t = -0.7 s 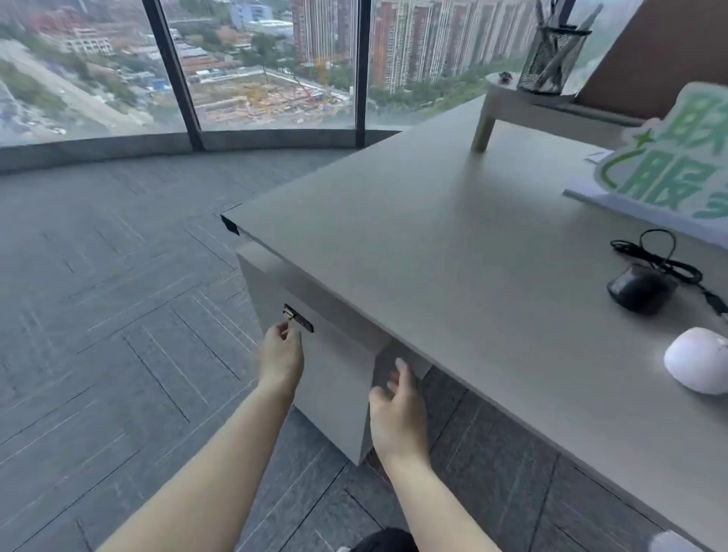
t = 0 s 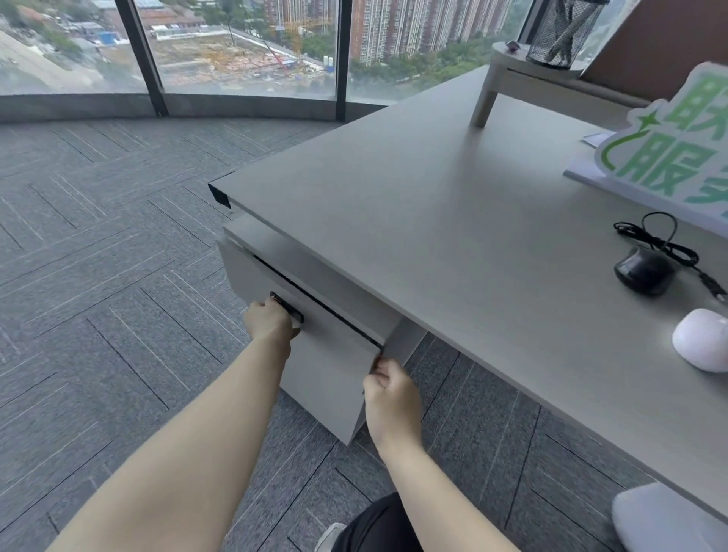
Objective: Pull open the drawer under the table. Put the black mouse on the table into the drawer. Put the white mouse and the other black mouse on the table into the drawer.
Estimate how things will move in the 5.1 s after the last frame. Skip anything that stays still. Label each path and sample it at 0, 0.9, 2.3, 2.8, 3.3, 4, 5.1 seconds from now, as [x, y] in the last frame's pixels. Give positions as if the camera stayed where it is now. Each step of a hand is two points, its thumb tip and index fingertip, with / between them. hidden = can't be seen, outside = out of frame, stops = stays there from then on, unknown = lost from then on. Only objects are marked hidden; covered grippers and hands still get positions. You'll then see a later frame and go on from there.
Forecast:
grey desk drawer: [300, 305] [205, 415] [220, 400] stops
black wired mouse: [645, 271] [645, 271] [655, 273] [589, 113] [193, 306] [240, 353] hidden
white wireless mouse: [703, 339] hidden outside [693, 268] [295, 328] hidden hidden
left hand: [271, 300]/[276, 304] [58, 469]/[83, 462] [668, 287]/[655, 250] [591, 162]/[574, 60] [219, 321]/[183, 276] [245, 350]/[228, 345] outside
right hand: [370, 377]/[362, 367] outside [717, 347]/[727, 318] [641, 276]/[682, 208] [283, 348]/[294, 293] [287, 376]/[290, 342] outside

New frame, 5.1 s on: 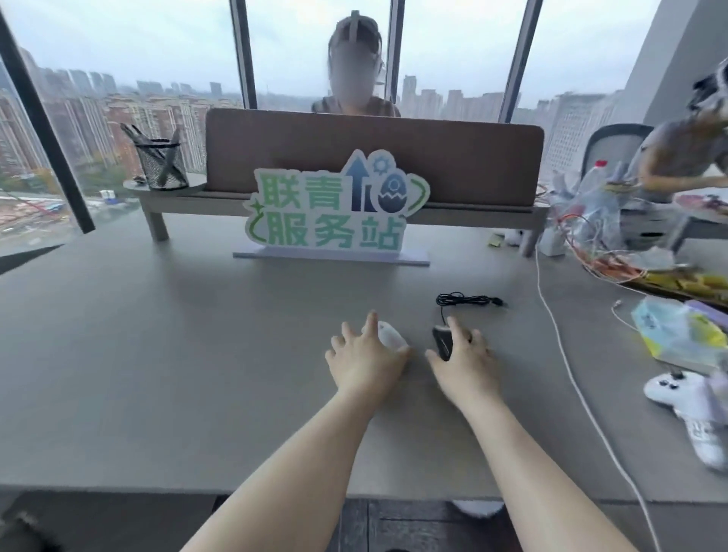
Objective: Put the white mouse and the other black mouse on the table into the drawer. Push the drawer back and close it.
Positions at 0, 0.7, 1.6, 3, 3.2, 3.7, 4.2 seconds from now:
white wireless mouse: [389, 338] [138, 371] hidden hidden hidden hidden hidden
black wired mouse: [446, 343] [271, 315] outside hidden hidden hidden hidden
left hand: [406, 348]/[373, 317] [198, 362]/[170, 327] outside outside outside outside outside
right hand: [428, 352]/[452, 320] [280, 324]/[293, 271] outside outside outside outside/[13, 538] outside/[47, 503]

